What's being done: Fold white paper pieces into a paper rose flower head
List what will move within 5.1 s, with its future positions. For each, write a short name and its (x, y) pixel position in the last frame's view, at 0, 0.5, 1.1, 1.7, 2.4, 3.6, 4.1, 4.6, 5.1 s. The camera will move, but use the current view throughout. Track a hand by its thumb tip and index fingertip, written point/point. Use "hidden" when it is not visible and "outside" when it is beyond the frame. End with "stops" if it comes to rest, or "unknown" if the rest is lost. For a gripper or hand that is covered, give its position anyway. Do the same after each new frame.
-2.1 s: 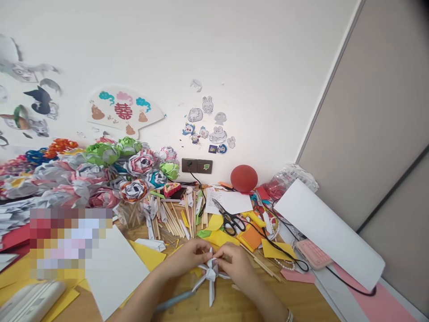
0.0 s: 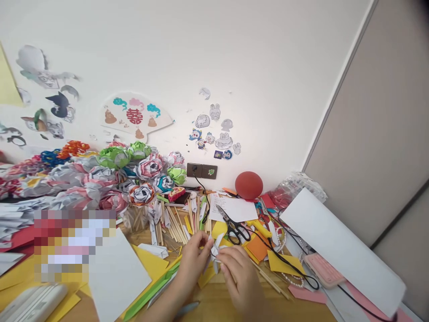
white folded paper rose head: (215, 254) (216, 262) (217, 270) (213, 267) (216, 248) (224, 262) (224, 262) (223, 259) (229, 267)
left hand: (213, 238)/(210, 246) (218, 243)/(215, 252) (220, 248)/(216, 255) (214, 246)/(211, 253) (214, 236)/(210, 242) (224, 248)/(224, 250) (222, 250)/(221, 245) (220, 252)/(219, 248) (229, 255)/(221, 261)
right hand: (224, 265)/(214, 259) (224, 263)/(216, 258) (221, 261)/(215, 265) (215, 271)/(211, 266) (244, 236)/(240, 230) (231, 251)/(228, 244) (228, 253)/(223, 247) (230, 254)/(225, 248) (231, 256)/(231, 255)

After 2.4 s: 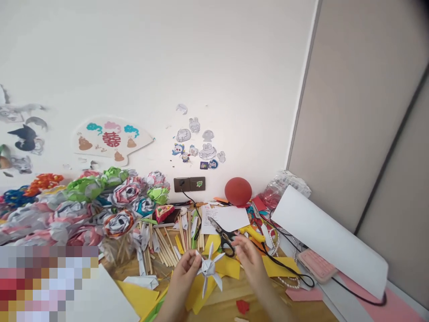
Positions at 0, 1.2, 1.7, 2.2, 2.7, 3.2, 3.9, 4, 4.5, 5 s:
white folded paper rose head: (208, 267) (218, 280) (219, 280) (216, 277) (222, 285) (220, 296) (220, 304) (220, 304) (215, 302) (212, 293)
left hand: (204, 254)/(202, 261) (216, 265)/(217, 267) (215, 268)/(214, 262) (213, 270)/(212, 266) (221, 272)/(214, 280) (224, 277)/(215, 280) (215, 293)/(217, 287) (216, 290)/(217, 284) (216, 278)/(211, 282) (211, 270)/(206, 274)
right hand: (235, 247)/(232, 242) (224, 267)/(220, 260) (222, 269)/(215, 264) (223, 270)/(217, 265) (225, 273)/(224, 272) (221, 282)/(223, 276) (224, 291)/(218, 284) (224, 291)/(218, 285) (219, 287)/(213, 292) (227, 286)/(207, 286)

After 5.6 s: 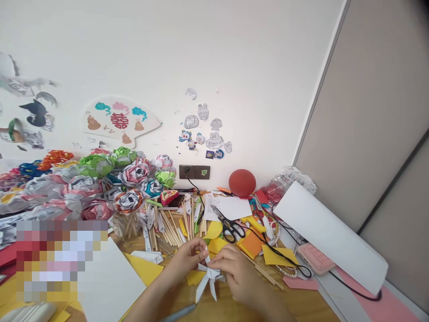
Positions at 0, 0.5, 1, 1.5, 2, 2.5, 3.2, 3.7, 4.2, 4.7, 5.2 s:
white folded paper rose head: (212, 272) (212, 245) (213, 232) (220, 278) (218, 272) (219, 263) (218, 264) (221, 272) (223, 281) (224, 277) (219, 278)
left hand: (212, 250)/(205, 253) (205, 237)/(202, 241) (205, 240)/(201, 244) (213, 247)/(212, 250) (221, 265)/(220, 264) (218, 253)/(217, 252) (220, 253)/(218, 251) (220, 261)/(215, 260) (223, 266)/(212, 266) (219, 270)/(216, 270) (216, 253)/(217, 257)
right hand: (223, 267)/(206, 267) (237, 241)/(230, 239) (227, 243)/(226, 243) (230, 261)/(224, 260) (221, 260)/(219, 252) (222, 255)/(222, 253) (222, 256)/(223, 252) (219, 257)/(224, 256) (220, 268)/(224, 262) (224, 265)/(221, 261) (222, 265)/(218, 268)

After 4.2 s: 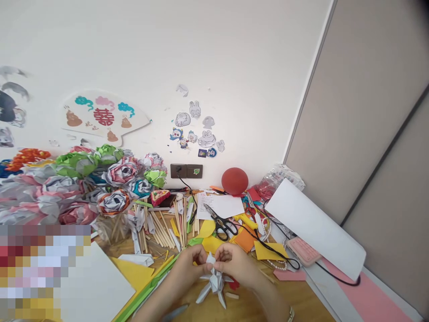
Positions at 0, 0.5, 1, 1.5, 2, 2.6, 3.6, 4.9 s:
white folded paper rose head: (215, 280) (217, 276) (212, 276) (205, 279) (204, 275) (208, 271) (211, 258) (214, 274)
left hand: (215, 265)/(205, 266) (211, 269)/(208, 269) (209, 252)/(210, 256) (206, 250)/(200, 255) (205, 247)/(197, 254) (207, 249)/(200, 254) (209, 252)/(211, 247) (212, 260)/(204, 268)
right hand: (213, 267)/(216, 260) (217, 264)/(214, 260) (214, 263)/(210, 267) (209, 271)/(202, 275) (214, 276)/(196, 276) (216, 255)/(209, 245) (218, 252)/(212, 247) (216, 258)/(214, 259)

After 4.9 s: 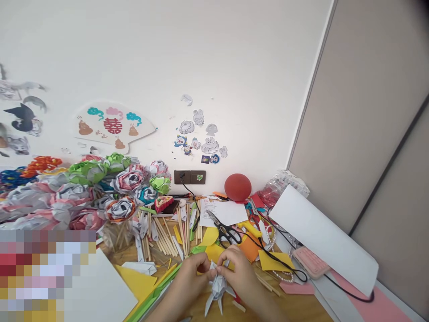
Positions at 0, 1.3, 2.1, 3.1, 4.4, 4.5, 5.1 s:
white folded paper rose head: (218, 284) (209, 287) (212, 281) (219, 256) (220, 259) (221, 258) (220, 262)
left hand: (216, 269)/(207, 278) (211, 263)/(206, 270) (208, 260)/(204, 268) (211, 266)/(211, 275) (214, 258)/(207, 272) (214, 259)/(206, 274) (214, 260)/(207, 278)
right hand: (220, 267)/(218, 268) (212, 277)/(207, 278) (209, 293)/(208, 273) (219, 261)/(216, 248) (220, 263)/(217, 251) (221, 262)/(217, 251) (220, 260)/(216, 259)

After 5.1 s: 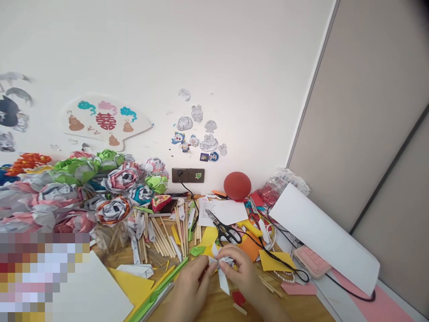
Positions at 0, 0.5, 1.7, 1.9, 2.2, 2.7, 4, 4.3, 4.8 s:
white folded paper rose head: (221, 264) (220, 268) (219, 270) (218, 271) (214, 277) (217, 252) (220, 272) (217, 277) (215, 272)
left hand: (214, 263)/(207, 281) (214, 257)/(211, 270) (202, 248)/(209, 257) (211, 254)/(210, 253) (209, 254)/(203, 259) (205, 251)/(201, 251) (211, 266)/(217, 259) (215, 266)/(214, 267) (213, 264)/(214, 264)
right hand: (220, 262)/(216, 261) (219, 267)/(213, 267) (218, 272)/(213, 269) (215, 275)/(210, 273) (210, 281)/(203, 279) (230, 245)/(224, 242) (221, 257)/(216, 250) (217, 263)/(217, 260) (218, 264)/(214, 257)

